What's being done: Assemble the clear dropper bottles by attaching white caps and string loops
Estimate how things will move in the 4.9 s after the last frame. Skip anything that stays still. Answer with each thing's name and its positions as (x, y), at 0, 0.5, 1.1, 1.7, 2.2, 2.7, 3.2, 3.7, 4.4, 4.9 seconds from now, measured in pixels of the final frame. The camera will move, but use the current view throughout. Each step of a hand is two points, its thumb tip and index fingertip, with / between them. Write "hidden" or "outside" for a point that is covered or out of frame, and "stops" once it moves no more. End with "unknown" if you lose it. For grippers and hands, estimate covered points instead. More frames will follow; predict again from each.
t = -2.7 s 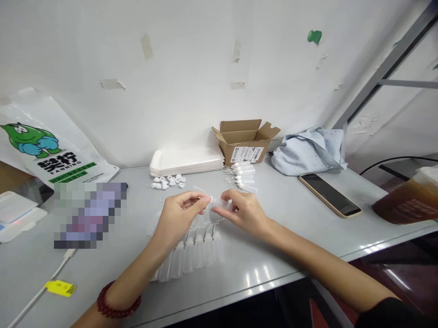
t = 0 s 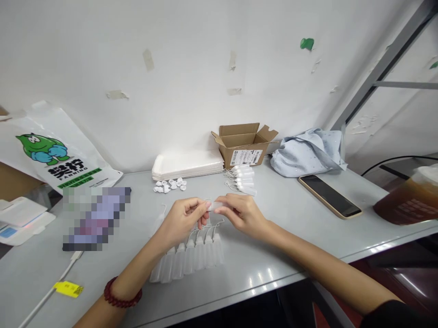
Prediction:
clear dropper bottle: (218, 206) (219, 208) (240, 171) (245, 172) (249, 174) (246, 178) (246, 178) (246, 178) hidden hidden
white needle cap: (208, 206) (210, 208) (233, 170) (237, 171) (239, 173) (238, 179) (238, 179) (238, 179) hidden hidden
clear dropper bottle: (218, 251) (218, 251) (218, 251) (218, 251) (218, 251) (219, 249) (227, 207) (215, 213) (220, 207) (221, 205)
white needle cap: hidden hidden hidden (182, 187) (184, 187) (197, 193) (202, 200) (206, 200) (208, 205) (209, 206)
left hand: (213, 203)/(208, 220) (212, 205)/(208, 224) (181, 188)/(186, 184) (180, 190)/(188, 189) (183, 189)/(188, 185) (198, 196)/(196, 190) (206, 200)/(205, 199) (207, 201)/(209, 203) (212, 207)/(211, 207) (214, 206)/(211, 215)
right hand: (216, 208)/(214, 207) (218, 209)/(213, 207) (243, 174)/(238, 171) (249, 177)/(244, 173) (247, 176)/(244, 173) (224, 265)/(214, 263) (223, 213)/(218, 211) (223, 222)/(217, 227) (223, 206)/(224, 208) (222, 202)/(223, 201)

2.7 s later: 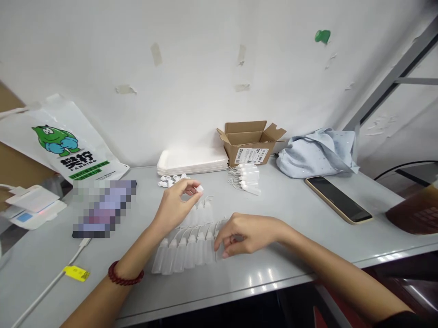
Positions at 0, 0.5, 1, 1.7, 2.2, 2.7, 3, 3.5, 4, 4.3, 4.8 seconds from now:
clear dropper bottle: (220, 246) (230, 205) (218, 210) (223, 204) (224, 202) (223, 202) (223, 203) (223, 199) (222, 198) (225, 202) (221, 199)
white needle cap: (200, 190) (205, 196) (209, 196) (210, 202) (212, 203) (213, 203) (214, 203) (213, 202) (211, 200) (216, 205) (210, 202)
left hand: (201, 192)/(200, 187) (209, 196)/(208, 195) (210, 198)/(212, 200) (215, 204)/(214, 204) (216, 203)/(214, 211) (216, 206)/(216, 215) (215, 203)/(215, 216) (216, 201)/(214, 217) (215, 198)/(213, 216) (218, 208)/(214, 221) (216, 198)/(214, 217)
right hand: (224, 262)/(215, 259) (225, 211)/(220, 208) (225, 220)/(219, 224) (225, 204)/(227, 206) (225, 199)/(226, 199) (227, 197)/(226, 198) (226, 194)/(225, 197) (224, 193)/(225, 200) (223, 195)/(221, 195) (224, 194)/(230, 207) (220, 200)/(219, 196)

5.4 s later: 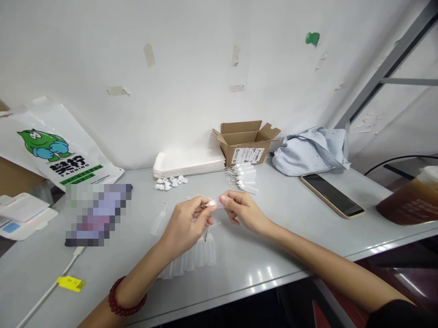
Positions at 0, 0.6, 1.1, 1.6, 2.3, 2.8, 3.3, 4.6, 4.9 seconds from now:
clear dropper bottle: (220, 202) (220, 202) (239, 170) (248, 171) (249, 176) (250, 175) hidden hidden hidden
white needle cap: (211, 203) (212, 203) (232, 170) (241, 169) (241, 173) (241, 172) hidden hidden hidden
clear dropper bottle: (210, 251) (210, 251) (210, 251) (210, 251) (210, 251) (210, 251) (210, 251) (219, 241) (226, 237)
white needle cap: hidden hidden hidden hidden (166, 193) (165, 193) (168, 188) (198, 199) (202, 204)
left hand: (215, 207)/(216, 212) (216, 204)/(215, 215) (187, 191)/(190, 191) (168, 191)/(174, 190) (169, 194)/(172, 192) (167, 194)/(171, 193) (171, 189)/(173, 187) (203, 200)/(200, 197) (208, 206)/(206, 203)
right hand: (220, 196)/(225, 209) (221, 196)/(224, 208) (243, 169)/(240, 170) (252, 172)/(249, 170) (251, 185)/(250, 181) (253, 186)/(250, 180) (254, 192)/(248, 193) (219, 264)/(212, 255) (220, 258)/(222, 253)

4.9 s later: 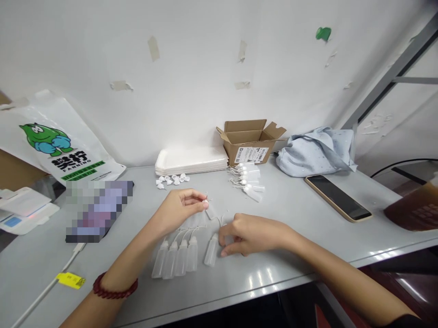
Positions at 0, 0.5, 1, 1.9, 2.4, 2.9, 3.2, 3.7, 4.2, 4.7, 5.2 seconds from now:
clear dropper bottle: (228, 237) (237, 236) (220, 214) (225, 199) (223, 202) (223, 199) stops
white needle cap: (205, 202) (221, 230) (210, 197) (213, 200) stops
left hand: (210, 205)/(208, 202) (226, 234)/(222, 233) (211, 193)/(213, 197) (216, 201)/(210, 194) (216, 203)/(214, 199) (216, 195)/(216, 201) (219, 205)/(217, 203) (220, 205)/(217, 203) (217, 205)/(218, 215) stops
right hand: (222, 258)/(224, 253) (235, 251)/(235, 253) (227, 225)/(223, 230) (232, 194)/(233, 198) (231, 197)/(229, 203) (232, 195)/(232, 200) (232, 195)/(233, 200) (232, 194)/(233, 200) (232, 193)/(233, 199) (227, 198)/(223, 197) (227, 196)/(225, 200)

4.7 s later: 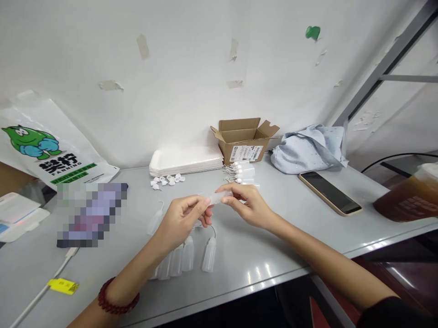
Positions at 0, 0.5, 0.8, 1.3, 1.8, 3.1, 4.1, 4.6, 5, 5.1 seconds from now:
clear dropper bottle: (220, 198) (219, 198) (218, 202) (233, 179) (215, 199) (251, 178) (249, 180) (249, 180) hidden hidden
white needle cap: (209, 201) (209, 202) (210, 204) (224, 177) (207, 202) (243, 176) (241, 179) (241, 179) hidden hidden
clear dropper bottle: (209, 255) (209, 255) (209, 255) (209, 255) (209, 255) (209, 255) (213, 251) (225, 241) (222, 209) (220, 197)
white needle cap: hidden hidden hidden hidden hidden (156, 190) (179, 188) (189, 191) (193, 192) (196, 193)
left hand: (211, 201)/(212, 215) (212, 201)/(212, 215) (211, 208)/(212, 210) (159, 182)/(162, 183) (211, 201)/(211, 213) (159, 190)/(162, 190) (184, 189)/(179, 191) (193, 192)/(189, 196) (195, 190)/(194, 195) (196, 189)/(196, 195)
right hand: (222, 197)/(217, 196) (221, 195)/(220, 200) (220, 192)/(233, 205) (235, 171)/(238, 183) (219, 193)/(225, 205) (251, 183)/(251, 179) (213, 278)/(205, 267) (232, 266)/(227, 264) (225, 222)/(224, 227) (222, 215)/(219, 218)

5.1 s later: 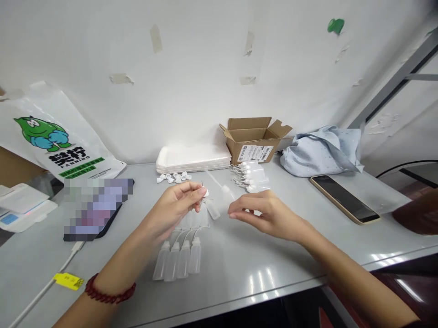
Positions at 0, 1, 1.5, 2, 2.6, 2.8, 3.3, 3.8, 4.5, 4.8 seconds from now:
clear dropper bottle: (231, 198) (222, 200) (222, 201) (224, 202) (225, 200) (224, 200) (227, 201) (224, 205) (227, 201) (226, 205)
white needle cap: (205, 192) (209, 198) (210, 198) (210, 199) (212, 199) (211, 198) (213, 200) (212, 203) (216, 201) (216, 205)
left hand: (206, 189)/(205, 195) (212, 197)/(211, 198) (213, 193)/(209, 195) (216, 201)/(215, 200) (217, 200)/(217, 200) (217, 197)/(216, 209) (218, 203)/(219, 203) (217, 197)/(212, 219) (221, 197)/(213, 219) (221, 205)/(214, 220)
right hand: (233, 217)/(229, 220) (234, 208)/(232, 212) (233, 207)/(230, 211) (234, 205)/(229, 211) (230, 198)/(232, 197) (230, 196)/(230, 196) (232, 193)/(235, 197) (228, 210)/(221, 201) (231, 202)/(224, 200) (229, 200)/(227, 208)

